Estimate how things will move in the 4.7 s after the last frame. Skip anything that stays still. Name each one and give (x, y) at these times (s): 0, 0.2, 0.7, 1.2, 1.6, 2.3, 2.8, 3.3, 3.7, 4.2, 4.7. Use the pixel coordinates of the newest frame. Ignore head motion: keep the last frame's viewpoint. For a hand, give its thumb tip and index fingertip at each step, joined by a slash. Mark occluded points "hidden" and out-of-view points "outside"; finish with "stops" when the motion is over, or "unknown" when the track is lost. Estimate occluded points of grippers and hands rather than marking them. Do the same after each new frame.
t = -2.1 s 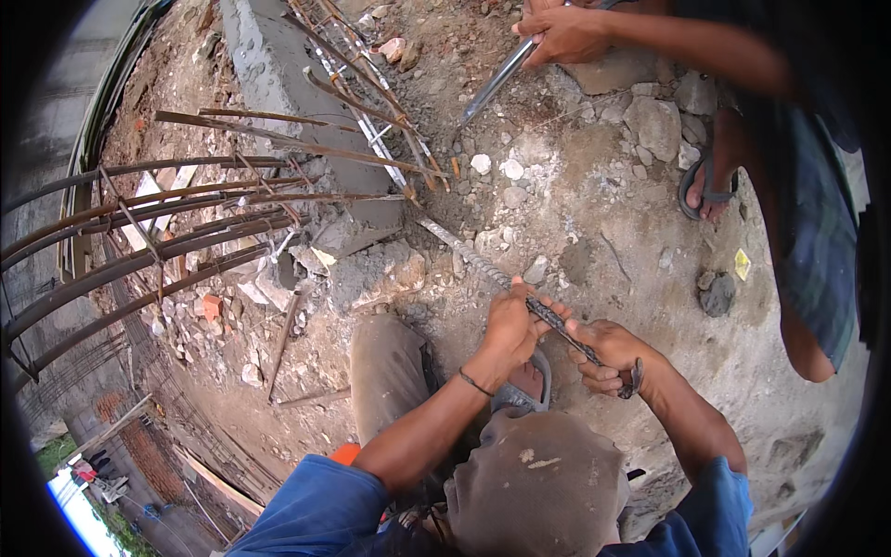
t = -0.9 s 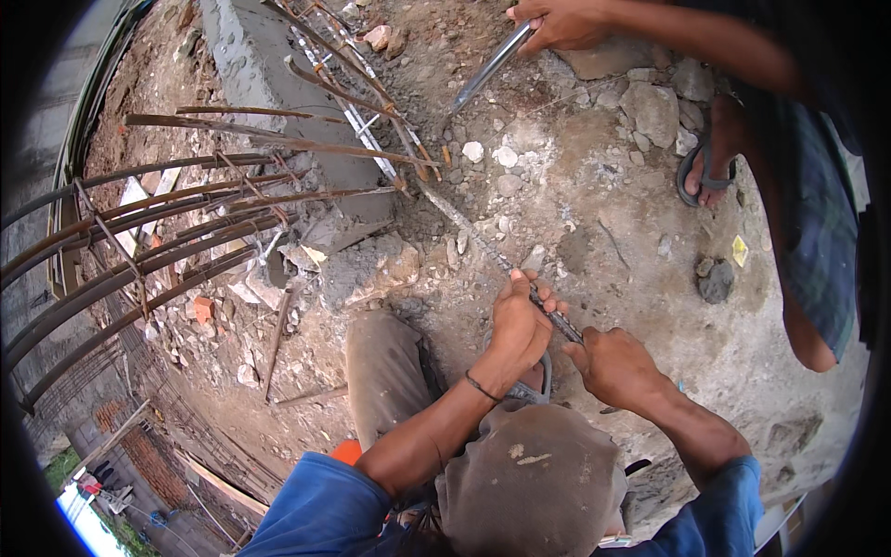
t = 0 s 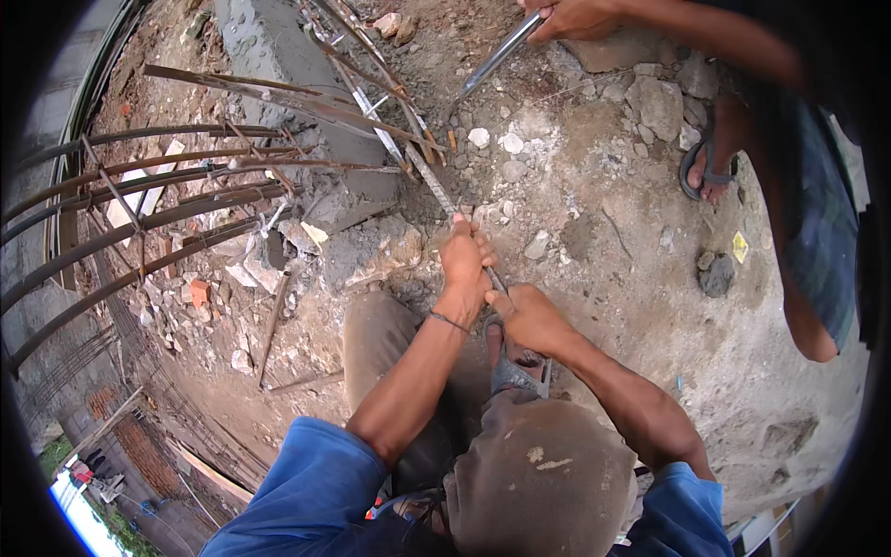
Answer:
hooked steel rebar crowbar: (466, 234) (510, 265) (510, 259) (472, 233) (464, 238) (467, 227) (470, 220) (508, 225) (504, 261) (496, 262) (499, 305)
left hand: (462, 204)/(478, 217) (510, 248)/(525, 260) (505, 242)/(521, 252) (469, 218)/(488, 226) (472, 244)/(487, 247) (474, 232)/(492, 239) (474, 211)/(491, 222) (523, 222)/(538, 224) (521, 264)/(538, 270) (484, 246)/(505, 245) (488, 272)/(506, 273)
right hand: (496, 290)/(512, 315) (551, 317)/(557, 353) (541, 325)/(551, 347) (507, 307)/(520, 323) (483, 292)/(484, 298) (498, 287)/(502, 297) (496, 270)/(503, 281) (554, 267)/(572, 296) (550, 325)/(565, 337) (523, 316)/(546, 327) (526, 346)/(523, 375)

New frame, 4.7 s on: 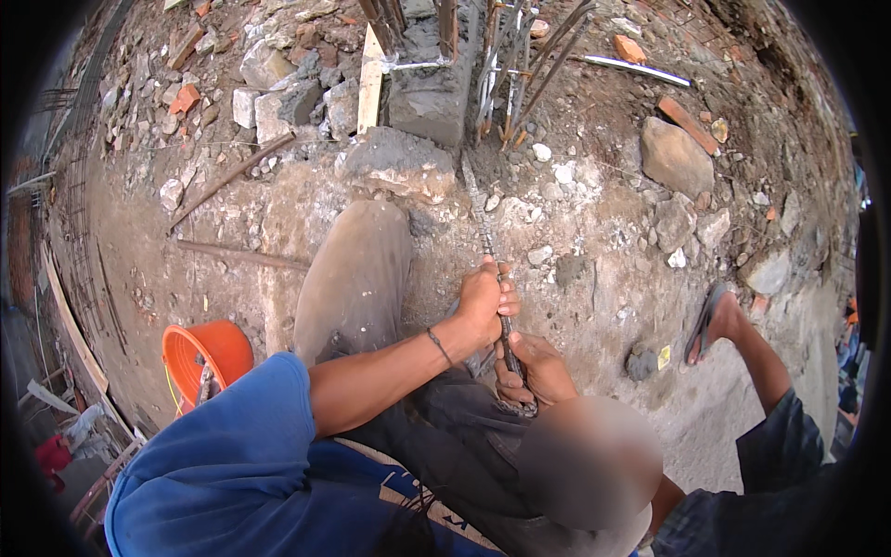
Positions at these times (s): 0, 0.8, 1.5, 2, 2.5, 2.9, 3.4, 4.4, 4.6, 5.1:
hooked steel rebar crowbar: (494, 276) (464, 229) (486, 258) (434, 252) (427, 242) (370, 160) (528, 219) (636, 258) (653, 255) (449, 225)
left hand: (490, 248)/(504, 257) (461, 205)/(477, 218) (470, 222)/(485, 228) (441, 206)/(449, 223) (438, 201)/(442, 222) (395, 147)/(396, 161) (503, 182)/(515, 195) (632, 239)/(647, 254) (622, 220)/(653, 239) (468, 185)/(479, 185)
right hand: (512, 318)/(495, 343) (457, 284)/(454, 313) (463, 289)/(462, 314) (413, 303)/(410, 303) (437, 272)/(435, 275) (510, 279)/(505, 279) (541, 257)/(550, 239) (732, 300)/(704, 342) (802, 330)/(758, 373) (388, 285)/(396, 278)

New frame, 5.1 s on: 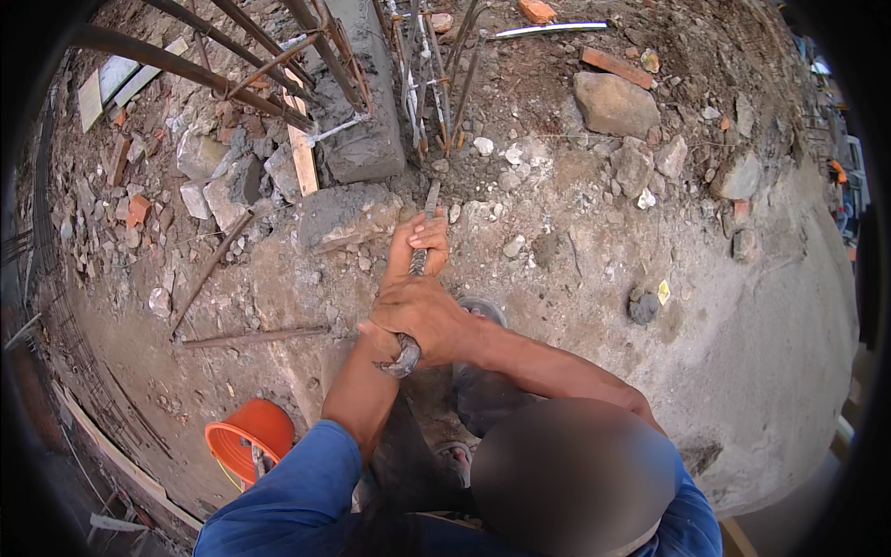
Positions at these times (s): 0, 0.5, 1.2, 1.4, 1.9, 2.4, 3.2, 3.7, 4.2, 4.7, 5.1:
hooked steel rebar crowbar: (419, 262) (362, 380) (349, 368) (327, 398) (320, 391) (305, 394) (327, 400) (297, 397) (303, 403) stops
left hand: (424, 211)/(434, 209) (357, 362)/(385, 375) (323, 411)/(353, 413) (315, 400)/(341, 396) (311, 381)/(339, 376) (300, 374)/(329, 371) (316, 391)/(342, 387) (298, 368)/(324, 362) (300, 377)/(326, 372) (300, 365)/(327, 360) (303, 376)/(328, 371)
right hand: (385, 341)/(389, 332) (482, 219)/(481, 210) (448, 145)/(444, 132) (450, 159)/(449, 140) (476, 149)/(480, 143) (416, 200)/(406, 189) (521, 158)/(524, 161) (448, 196)/(442, 190) (501, 169)/(500, 170) (456, 196)/(443, 188) (600, 184)/(599, 177)

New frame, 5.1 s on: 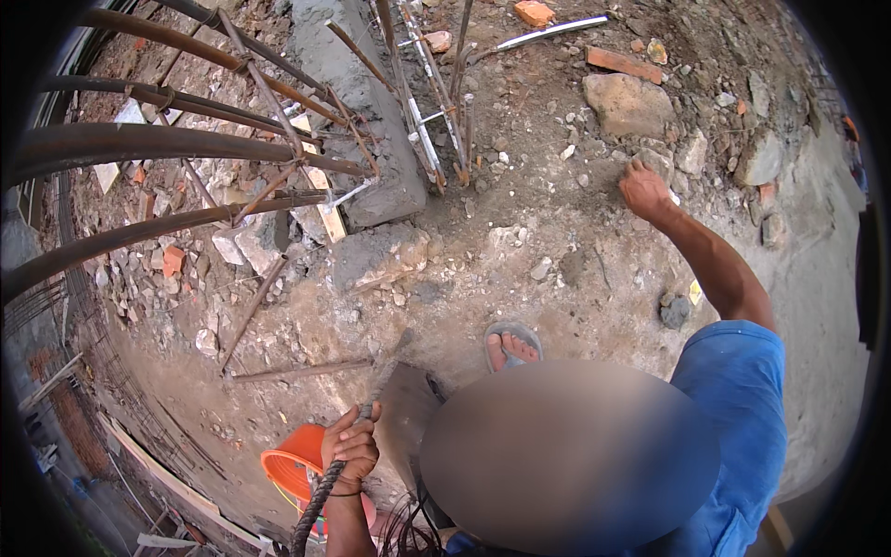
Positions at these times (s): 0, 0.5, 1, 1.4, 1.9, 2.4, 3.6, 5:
hooked steel rebar crowbar: (355, 429) (471, 306) (547, 247) (558, 242) (539, 230) (541, 219) (503, 255) (530, 295)
left hand: (352, 409)/(374, 404) (480, 262)/(513, 268) (518, 195)/(527, 200) (535, 220)/(553, 218) (529, 222)/(548, 223) (528, 208)/(550, 209) (501, 263)/(518, 267) (535, 308)/(558, 312)
right hand: (623, 192)/(621, 185) (523, 326)/(501, 334) (595, 305)/(575, 299) (604, 284)/(591, 301) (574, 265)/(566, 277) (572, 249)/(569, 260) (521, 310)/(525, 319) (558, 366)/(567, 380)

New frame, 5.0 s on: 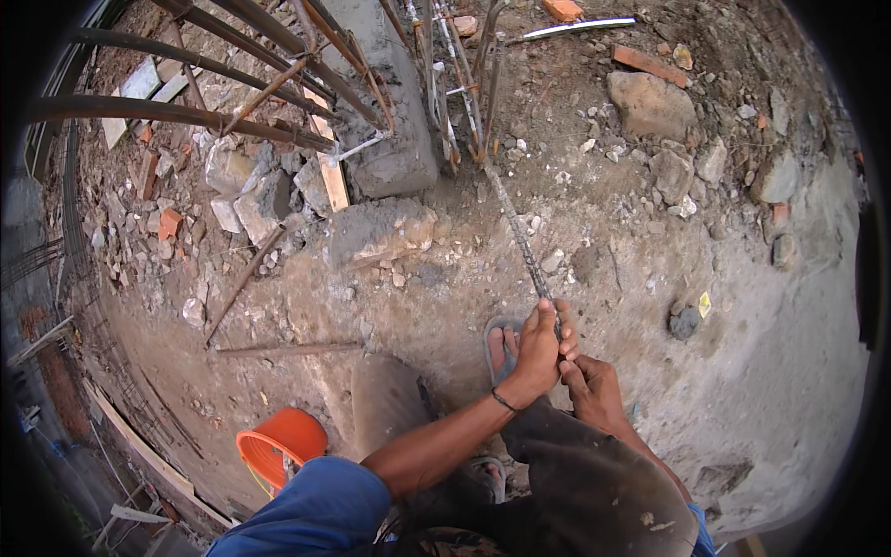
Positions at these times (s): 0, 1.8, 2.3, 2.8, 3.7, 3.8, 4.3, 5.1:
hooked steel rebar crowbar: (540, 285) (463, 176) (492, 236) (515, 226) (485, 248) (489, 244) (494, 255) (468, 224)
left hand: (544, 300)/(568, 307) (399, 340)/(375, 309) (381, 385)/(355, 356) (374, 385)/(355, 357) stops
right hand: (565, 365)/(573, 382) (485, 226)/(497, 250) (512, 293)/(523, 308) (540, 273)/(557, 292) (499, 322)/(503, 346) (508, 329)/(511, 352) (511, 324)/(524, 337) (479, 291)/(487, 308)

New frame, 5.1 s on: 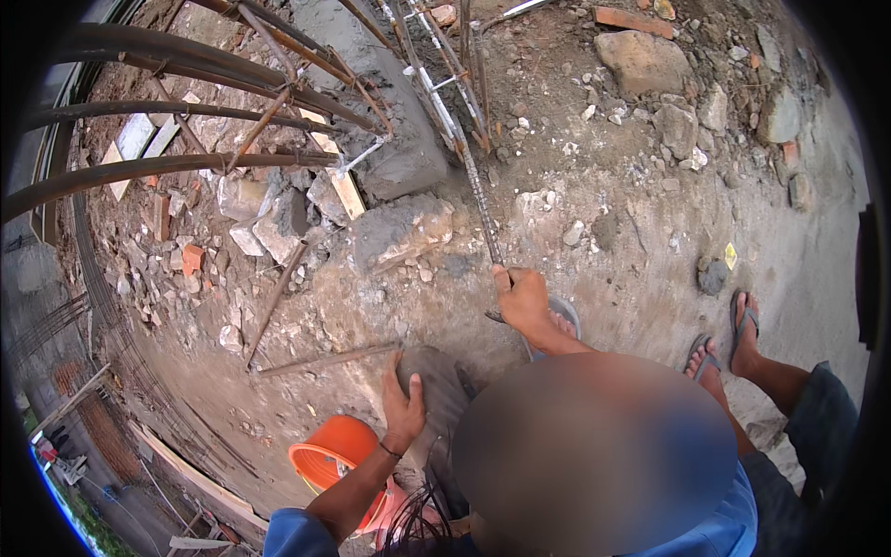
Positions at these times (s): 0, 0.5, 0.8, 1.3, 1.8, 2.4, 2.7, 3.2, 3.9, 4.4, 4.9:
hooked steel rebar crowbar: (483, 209) (478, 149) (498, 211) (530, 234) (529, 233) (507, 226) (487, 181) (510, 223) (568, 220) (507, 226) (572, 196)
right hand: (505, 273)/(516, 289) (496, 194)/(510, 224) (515, 271)/(521, 297) (556, 297)/(567, 306) (562, 296)/(579, 305) (526, 297)/(535, 313) (497, 231)/(511, 251) (534, 277)/(547, 290) (613, 271)/(631, 279) (522, 271)/(531, 300) (605, 234)/(625, 236)

